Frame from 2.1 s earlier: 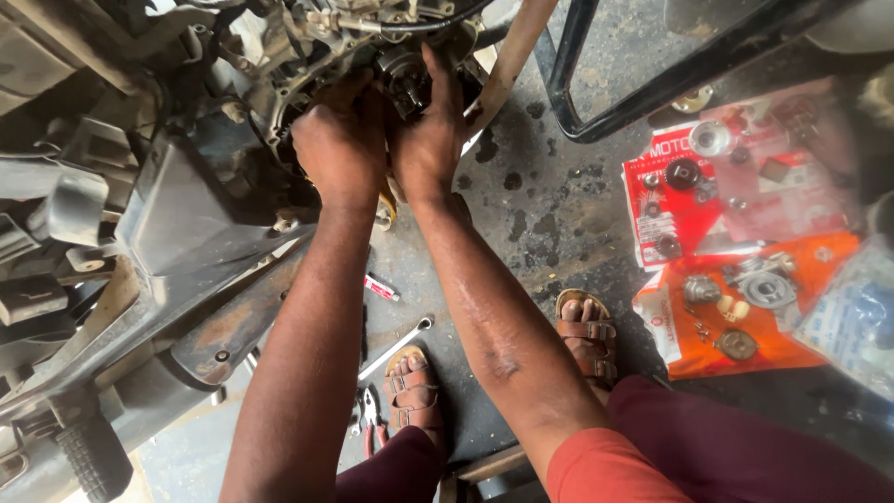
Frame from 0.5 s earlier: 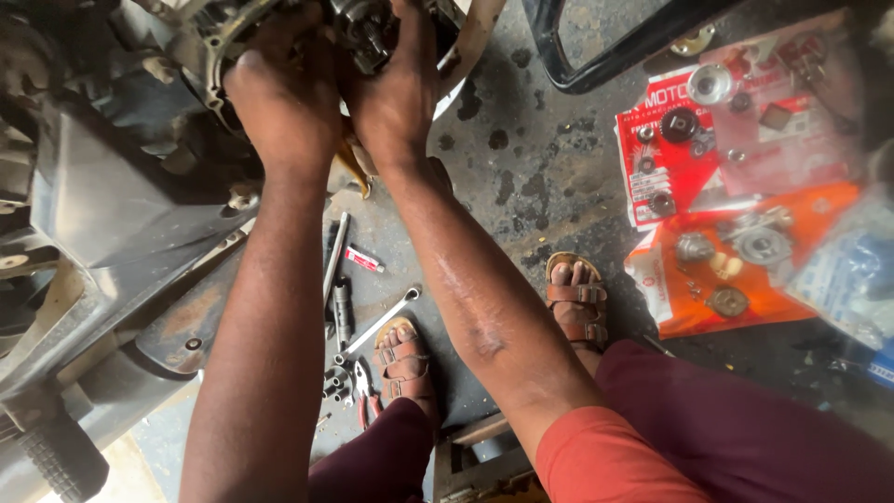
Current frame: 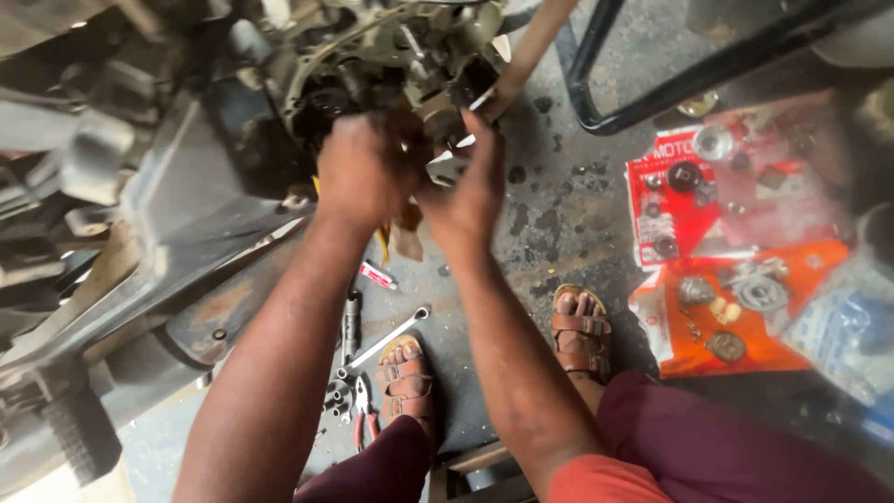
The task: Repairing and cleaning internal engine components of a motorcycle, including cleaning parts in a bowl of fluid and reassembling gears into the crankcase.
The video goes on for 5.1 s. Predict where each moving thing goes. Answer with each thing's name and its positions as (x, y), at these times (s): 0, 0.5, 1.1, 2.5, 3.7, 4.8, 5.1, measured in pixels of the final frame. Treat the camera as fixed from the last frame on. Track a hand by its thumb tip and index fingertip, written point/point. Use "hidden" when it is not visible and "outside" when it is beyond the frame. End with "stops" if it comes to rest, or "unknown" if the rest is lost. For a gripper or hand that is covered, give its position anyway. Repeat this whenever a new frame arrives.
round silver metal disc: (415, 147) (402, 225) (398, 242) (405, 278) (408, 276) (378, 283) (386, 281)
yellow rag: (384, 235) (269, 258) (275, 291) hidden (317, 317) (305, 308) (312, 313)
left hand: (429, 143)/(419, 129) (392, 235)/(384, 222) (385, 264)/(379, 250) (391, 312)/(387, 284) (398, 313)/(392, 278) (371, 322)/(368, 311) (377, 325)/(377, 309)
right hand: (424, 155)/(477, 109) (505, 156)/(505, 137) (510, 157)/(507, 138) (466, 29)/(473, 15) (473, 20)/outside (486, 3)/outside (493, 8)/outside

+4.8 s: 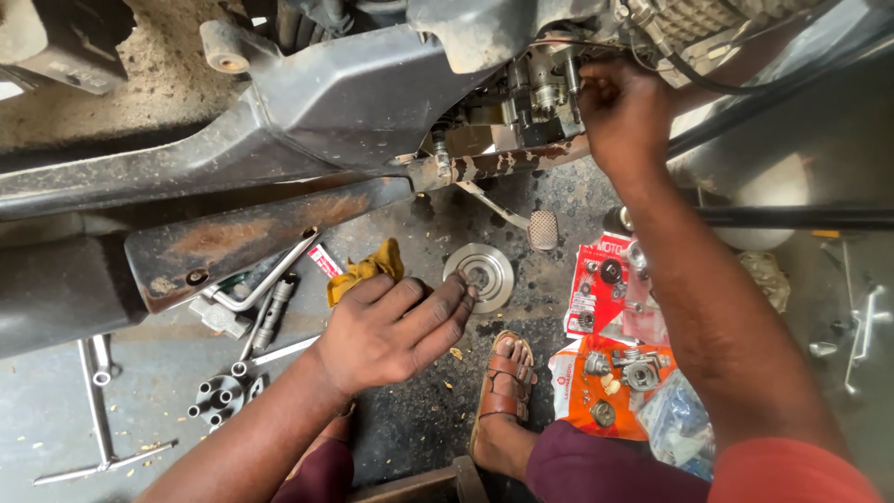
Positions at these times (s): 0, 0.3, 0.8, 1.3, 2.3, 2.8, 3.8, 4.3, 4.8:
yellow rag: (366, 271) (366, 279) (358, 277) (359, 278) (358, 291) (353, 298) (346, 292) (351, 297) (355, 307)
left hand: (443, 312)/(457, 301) (441, 317)/(463, 301) (434, 313)/(458, 294) (437, 314)/(459, 295) (443, 328)/(465, 300) (447, 327)/(464, 300) (442, 325)/(456, 296) (448, 326)/(460, 299) (461, 330)/(473, 304)
right hand: (591, 91)/(584, 72) (601, 100)/(590, 79) (594, 97)/(595, 77) (592, 103)/(601, 81) (571, 90)/(582, 81) (570, 81)/(573, 80) (588, 66)/(595, 78) (580, 69)/(588, 83) (595, 98)/(596, 107)

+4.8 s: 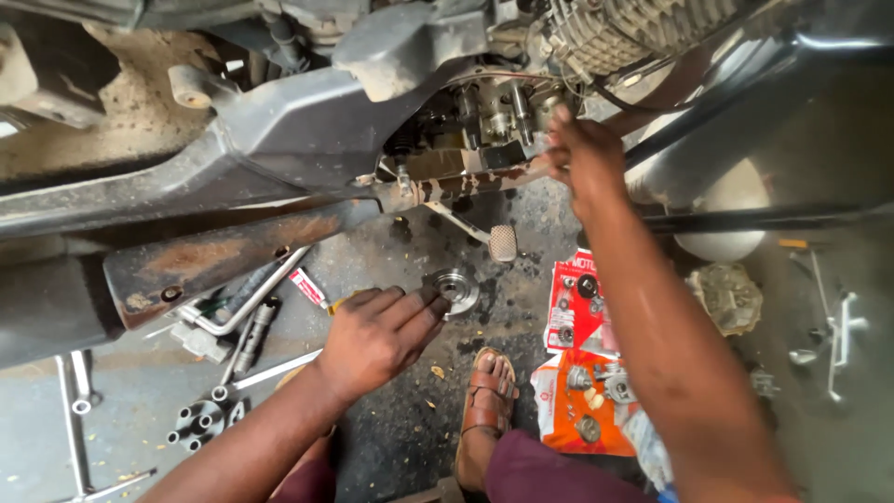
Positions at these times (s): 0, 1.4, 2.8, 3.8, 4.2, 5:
round silver metal disc: (454, 291) (598, 229) (570, 119) (557, 108) (552, 106) (547, 101)
yellow rag: (338, 305) (426, 284) (393, 322) stops
left hand: (435, 327)/(444, 302) (593, 205)/(590, 196) (565, 127)/(570, 113) (565, 113)/(571, 99) (562, 113)/(568, 98) (548, 105)/(561, 87)
right hand: (555, 122)/(558, 130) (623, 250)/(595, 212) (559, 142)/(590, 119) (564, 126)/(574, 111) (560, 125)/(569, 109) (558, 116)/(567, 101)

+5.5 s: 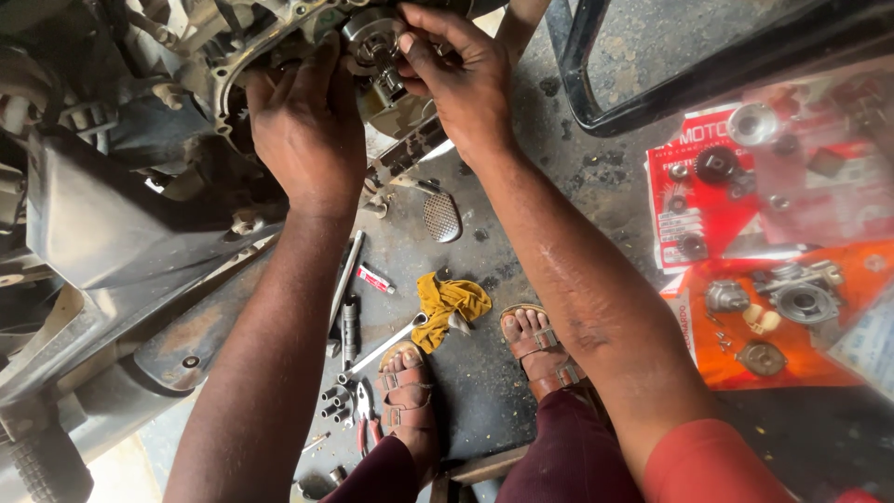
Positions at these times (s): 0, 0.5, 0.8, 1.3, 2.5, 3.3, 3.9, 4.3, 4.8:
round silver metal disc: (374, 38) (379, 45) (370, 44) (337, 58) (338, 63) hidden hidden hidden hidden
yellow rag: (448, 306) (448, 306) (448, 306) (448, 306) (448, 306) (465, 309) (619, 301) (599, 299) (585, 336)
small steel gear: (691, 246) (691, 246) (691, 246) (691, 246) (691, 246) (691, 246) (665, 281) (630, 359) (619, 330)
left hand: (340, 63)/(329, 37) (347, 60)/(336, 52) (345, 65)/(336, 64) (313, 75)/(347, 95) (301, 72)/(381, 83) (487, 309)/(458, 285) (609, 320)/(598, 289) (600, 284)/(586, 293) (562, 300)/(576, 312)
right hand: (406, 42)/(408, 8) (408, 44)/(413, 24) (399, 38)/(400, 15) (378, 57)/(380, 32) (391, 67)/(373, 30) (691, 264)/(716, 240) (656, 311)/(678, 261) (599, 362)/(619, 318) (620, 335)/(631, 317)

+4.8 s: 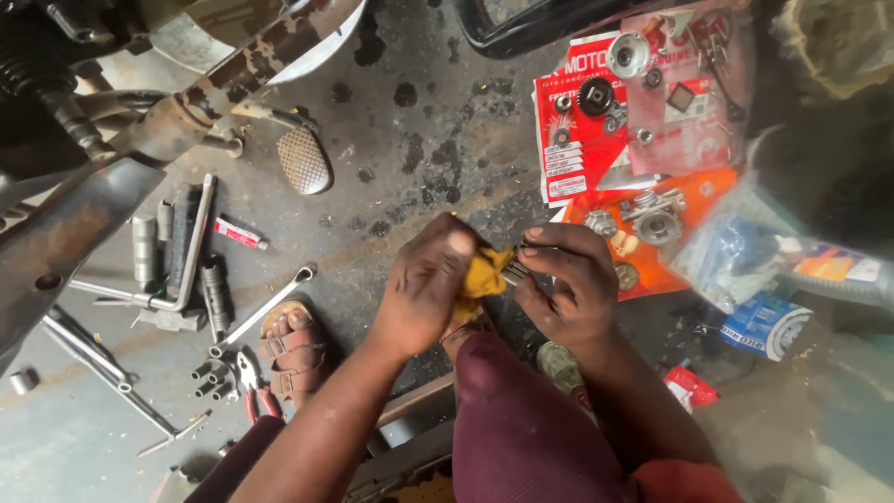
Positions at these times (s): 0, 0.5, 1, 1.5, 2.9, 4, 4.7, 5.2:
yellow rag: (482, 275) (468, 281) (465, 248) (452, 230) (386, 272) (349, 256) (354, 257) (358, 259)
small steel gear: (518, 267) (507, 264) (511, 248) (494, 246) (420, 212) outside outside outside
left hand: (464, 239)/(476, 251) (494, 297)/(492, 257) (486, 264)/(480, 219) (444, 221)/(462, 211) (403, 219)/(404, 210) (336, 201)/(349, 203) (344, 201)/(354, 205) (354, 204)/(362, 208)
right hand: (518, 272)/(531, 253) (524, 283)/(547, 221) (503, 278)/(519, 220) (489, 275)/(514, 203) (415, 223)/(405, 173) outside outside outside

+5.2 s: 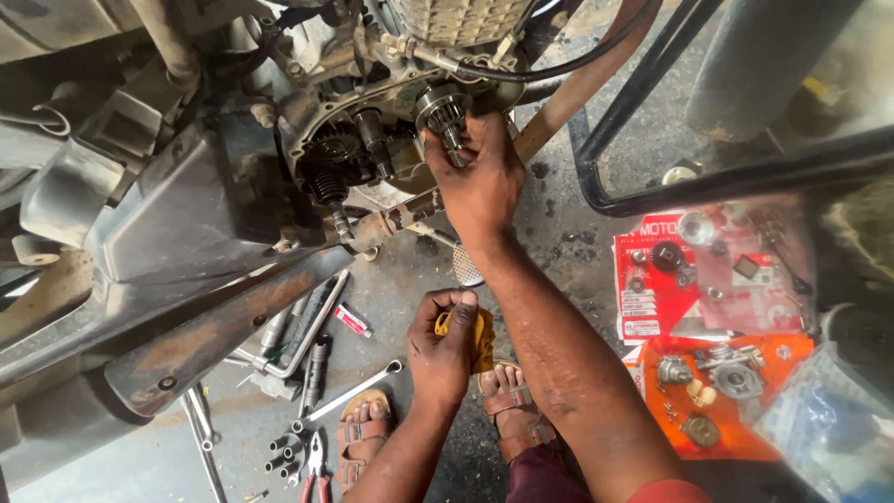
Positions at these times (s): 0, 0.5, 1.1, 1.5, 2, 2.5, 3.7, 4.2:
yellow rag: (474, 335) (459, 325) (445, 305) (420, 271) (392, 287) (383, 275) (396, 247) (387, 233)
small steel gear: (446, 119) (453, 128) (447, 129) (444, 137) (438, 122) hidden hidden hidden
left hand: (468, 297)/(468, 302) (451, 287)/(452, 293) (432, 266)/(432, 271) (406, 235)/(408, 236) (391, 249)/(393, 253) (384, 238)/(388, 244) (423, 152)/(416, 148) (421, 139)/(419, 145)
right hand: (428, 135)/(461, 119) (421, 143)/(480, 104) (417, 137)/(469, 107) (406, 141)/(467, 110) (403, 127)/(443, 127) (417, 110)/(436, 115) (524, 119)/(521, 127) (475, 120)/(477, 125)

